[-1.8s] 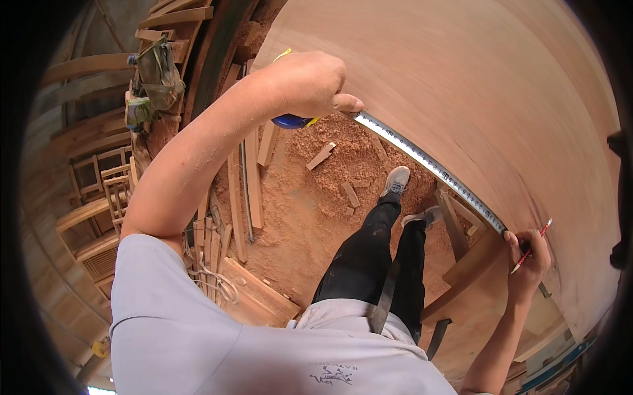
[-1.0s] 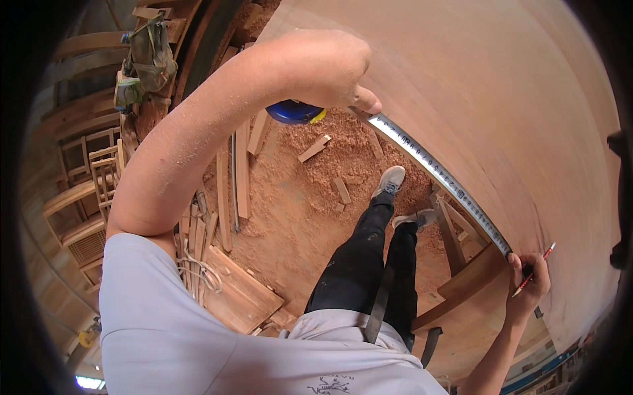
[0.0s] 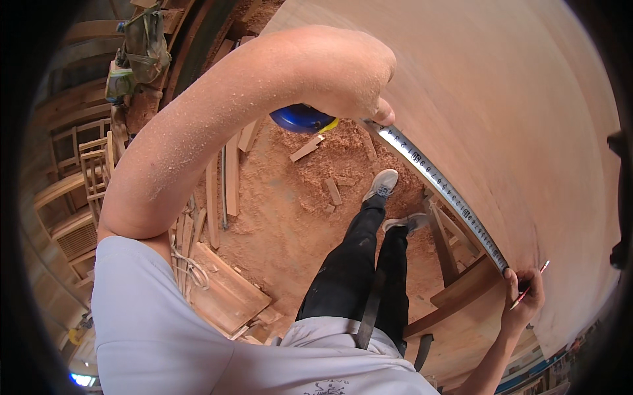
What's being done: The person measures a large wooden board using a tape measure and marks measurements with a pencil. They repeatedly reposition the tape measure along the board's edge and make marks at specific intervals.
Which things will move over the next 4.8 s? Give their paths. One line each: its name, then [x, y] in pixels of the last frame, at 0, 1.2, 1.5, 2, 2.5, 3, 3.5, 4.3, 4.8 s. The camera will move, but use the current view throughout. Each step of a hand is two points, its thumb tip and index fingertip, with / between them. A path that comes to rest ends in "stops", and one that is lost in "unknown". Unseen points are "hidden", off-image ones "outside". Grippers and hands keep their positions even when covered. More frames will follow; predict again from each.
blue and yellow tape measure: [303, 118] [320, 124] [320, 124] [318, 124] [329, 126] [332, 123] [317, 120] [308, 105] [313, 109]

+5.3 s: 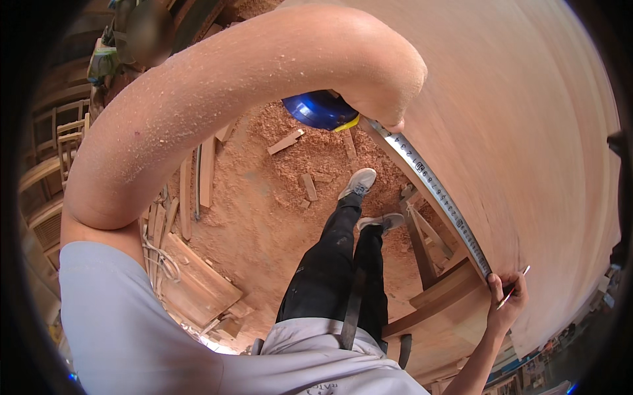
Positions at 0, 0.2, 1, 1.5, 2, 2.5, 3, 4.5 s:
blue and yellow tape measure: [320, 111] [325, 113] [324, 114] [343, 126] [477, 249] [497, 267] [263, 74] [480, 249]
red pencil: [513, 287] [513, 288] [513, 291] [519, 310] [511, 335] [519, 330] [519, 351] [509, 313]
left hand: [391, 118]/[360, 100] [391, 119]/[360, 99] [392, 120]/[356, 101] [375, 108]/[343, 106] [348, 81]/[315, 84] [337, 73]/[302, 76] [340, 75]/[303, 75] [338, 74]/[289, 62]
right hand: [495, 273]/[502, 285] [496, 273]/[502, 285] [494, 275]/[501, 286] [513, 291]/[514, 292] [522, 327]/[518, 310] [519, 322]/[521, 313] [526, 353]/[535, 323] [504, 303]/[506, 301]

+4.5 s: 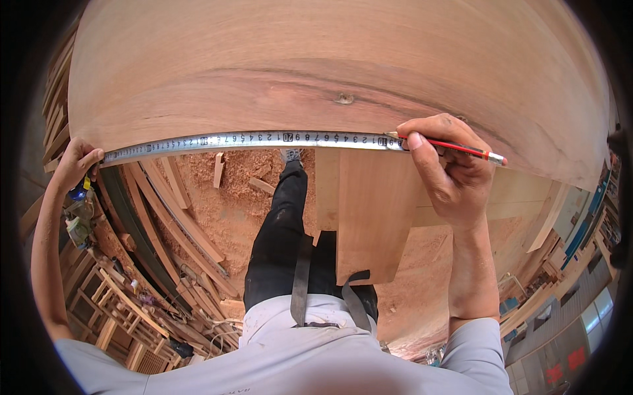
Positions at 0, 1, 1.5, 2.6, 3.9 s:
blue and yellow tape measure: [79, 190] [78, 189] [78, 188] [78, 187] [95, 184]
red pencil: [447, 146] [448, 145] [448, 146] [447, 148] [388, 288]
left hand: [103, 149]/[91, 168] [102, 150]/[91, 170] [102, 150]/[92, 169] [104, 149]/[92, 170] [119, 151]/[114, 165]
right hand: [413, 137]/[408, 133] [412, 136]/[408, 132] [412, 138]/[407, 134] [412, 138]/[407, 133] [377, 279]/[373, 265]

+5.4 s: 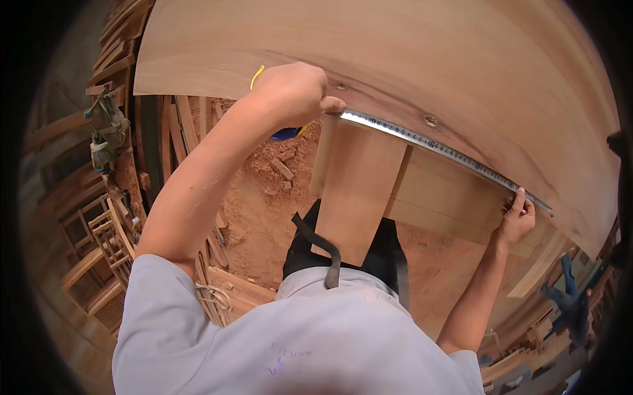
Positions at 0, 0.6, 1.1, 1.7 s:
blue and yellow tape measure: [287, 132] [296, 138] [300, 140] [301, 141]

